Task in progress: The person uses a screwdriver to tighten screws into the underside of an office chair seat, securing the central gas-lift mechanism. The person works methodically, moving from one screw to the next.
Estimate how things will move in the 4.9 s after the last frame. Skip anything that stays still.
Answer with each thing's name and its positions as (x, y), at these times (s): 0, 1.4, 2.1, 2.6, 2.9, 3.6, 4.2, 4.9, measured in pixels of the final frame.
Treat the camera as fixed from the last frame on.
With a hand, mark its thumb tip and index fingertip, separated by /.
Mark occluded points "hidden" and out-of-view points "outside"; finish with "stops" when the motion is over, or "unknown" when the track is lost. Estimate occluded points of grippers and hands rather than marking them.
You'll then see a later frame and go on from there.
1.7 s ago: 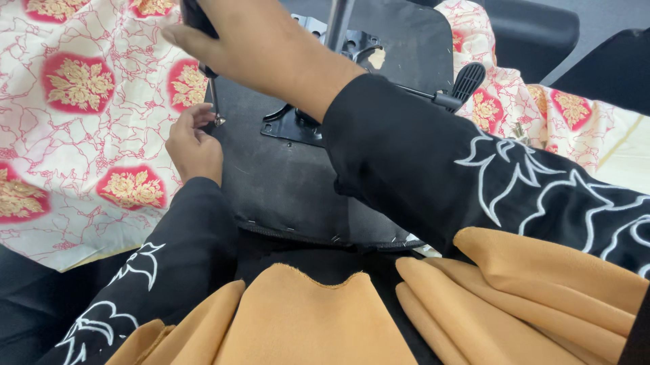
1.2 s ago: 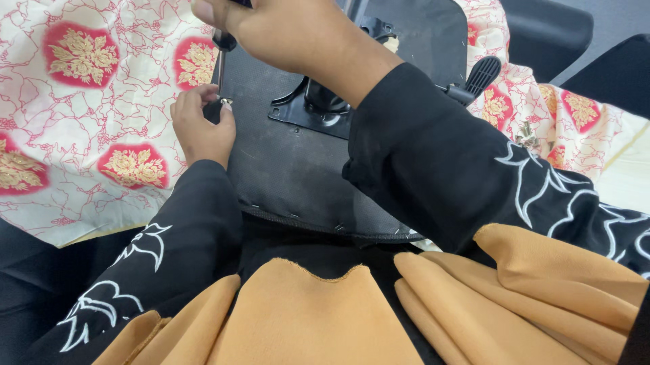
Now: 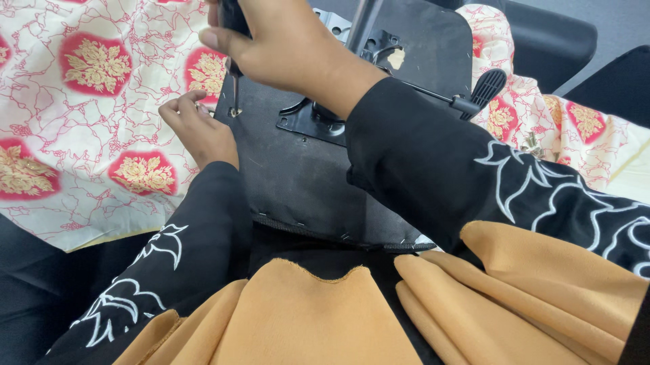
black-handled screwdriver: (234, 53) (236, 48) (226, 34) outside (253, 18) (254, 20) (251, 22) (260, 24)
metal screw: (206, 109) (220, 112) (220, 109) (219, 105) hidden hidden hidden hidden
left hand: (202, 113)/(202, 95) (218, 111)/(222, 104) (218, 111)/(220, 103) (223, 110)/(220, 104) (231, 109)/(227, 105) (227, 112)/(220, 106) (221, 110)/(216, 108) (230, 118)/(216, 107)
right hand: (202, 36)/(218, 20) (213, 42)/outside (197, 31)/outside outside (220, 5)/outside (225, 11)/outside (219, 1)/outside outside

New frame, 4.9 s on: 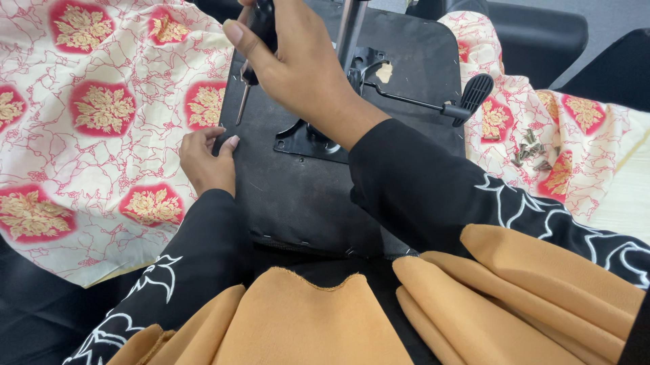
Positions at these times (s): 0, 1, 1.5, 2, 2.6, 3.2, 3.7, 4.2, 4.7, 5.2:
black-handled screwdriver: (255, 56) (231, 63) (231, 63) (233, 65) (239, 64) (234, 66) (229, 68) (232, 67) (225, 68) (238, 63)
right hand: (227, 26)/(247, 11) (194, 60)/(218, 9) (190, 61)/(215, 12) (191, 60)/(221, 12) (190, 60)/(233, 21) (182, 60)/(233, 22) (181, 64)/(227, 22) (183, 65)/(229, 24) (178, 77)/(210, 9) (223, 80)/(244, 25)

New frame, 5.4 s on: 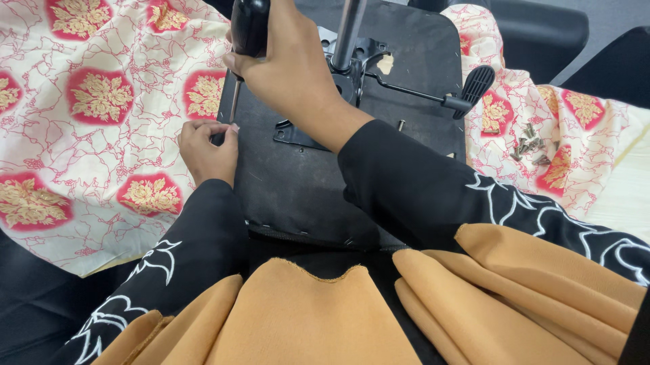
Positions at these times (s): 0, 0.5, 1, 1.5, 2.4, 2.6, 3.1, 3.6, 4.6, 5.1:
black-handled screwdriver: (247, 49) (241, 56) (233, 52) (229, 56) (205, 58) (204, 58) (213, 53) (212, 50) (217, 52) (217, 68)
left hand: (233, 128)/(228, 131) (212, 125)/(227, 129) (212, 125)/(229, 130) (212, 126)/(228, 129) (214, 125)/(228, 130) (213, 124)/(228, 128) (235, 119)/(228, 116) (239, 119)/(231, 111) (233, 109)/(230, 104) (233, 111)/(231, 108)
right hand: (223, 52)/(250, 8) (222, 73)/(229, 37) (212, 67)/(233, 15) (206, 73)/outside (189, 77)/outside (188, 80)/outside (188, 83)/outside (198, 80)/(191, 7) (205, 84)/(192, 3) (208, 95)/(203, 40)

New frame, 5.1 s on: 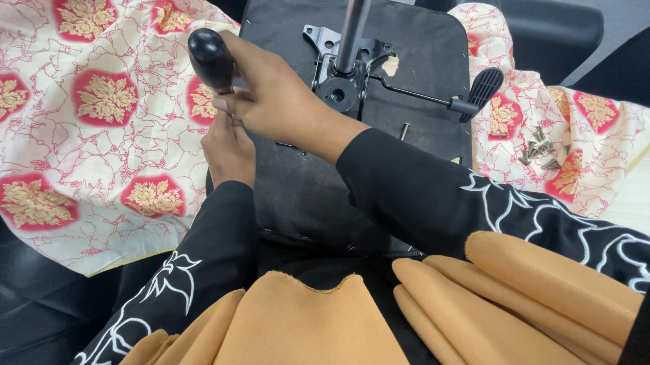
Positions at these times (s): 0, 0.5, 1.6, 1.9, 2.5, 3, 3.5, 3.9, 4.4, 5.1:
black-handled screwdriver: (217, 73) (223, 67) (215, 84) (228, 65) (227, 68) (217, 75) (213, 79) (211, 68) (208, 69) (221, 82)
left hand: (236, 114)/(234, 111) (232, 116)/(231, 95) (238, 119)/(236, 100) (243, 118)/(238, 105) (236, 113)/(233, 101) (237, 112)/(233, 103) (239, 111)/(233, 103) (239, 107)/(233, 101) (241, 106)/(233, 102) (241, 113)/(235, 92)
right hand: (208, 100)/(202, 45) (206, 98)/(202, 23) (204, 116)/(185, 56) (206, 100)/(223, 33) (202, 101)/(211, 25) (203, 111)/(206, 55) (199, 119)/(202, 66) (202, 104)/(204, 56) (205, 104)/(209, 60) (205, 120)/(213, 75)

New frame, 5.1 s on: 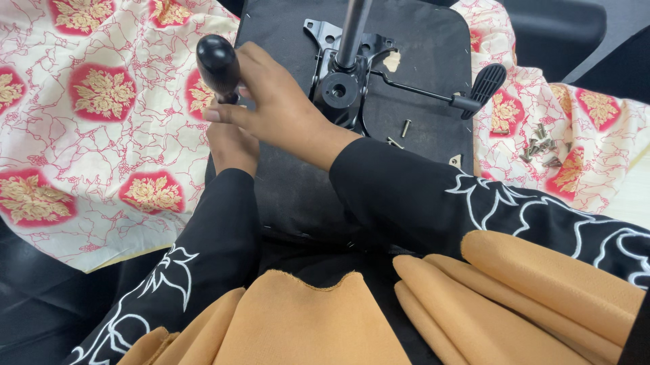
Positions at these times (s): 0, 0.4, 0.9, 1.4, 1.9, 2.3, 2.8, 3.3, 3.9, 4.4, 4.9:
black-handled screwdriver: (222, 79) (225, 81) (223, 66) (220, 75) (213, 81) (211, 77) (210, 74) (243, 50) (235, 57) (223, 62) (204, 46)
metal screw: hidden hidden hidden hidden hidden hidden hidden (226, 123) (212, 123) (235, 128) hidden
left hand: (242, 111)/(236, 89) (252, 111)/(243, 96) (228, 108)/(237, 104) (248, 104)/(232, 94) (250, 109)/(235, 98) (251, 110)/(237, 97) (250, 113)/(236, 100) (229, 137)/(224, 111) (226, 130)/(208, 106) (246, 125)/(232, 116) (231, 117)/(235, 104)
right hand: (206, 117)/(215, 72) (213, 122)/(223, 76) (211, 108)/(215, 63) (210, 109)/(206, 60) (206, 123)/(199, 76) (214, 113)/(199, 51) (200, 110)/(201, 55) (225, 85)/(233, 38) (223, 89)/(222, 27) (209, 98)/(218, 23) (210, 76)/(203, 5)

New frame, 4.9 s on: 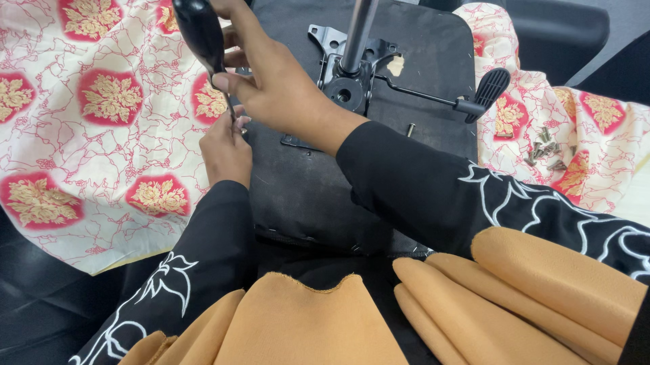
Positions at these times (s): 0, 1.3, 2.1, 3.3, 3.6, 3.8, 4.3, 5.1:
black-handled screwdriver: (209, 51) (194, 60) (221, 58) (221, 55) (209, 62) (198, 65) (188, 62) (196, 75)
left hand: (235, 121)/(239, 108) (236, 117)/(223, 99) (240, 120)/(238, 109) (240, 117)/(238, 107) (238, 117)/(235, 104) (237, 115)/(233, 102) (242, 115)/(233, 100) (248, 113)/(247, 108)
right hand: (214, 81)/(207, 11) (212, 102)/(202, 63) (223, 106)/(217, 88) (207, 106)/(205, 48) (197, 105)/(202, 59) (191, 112)/(197, 65) (188, 99)/(200, 60) (207, 113)/(193, 77)

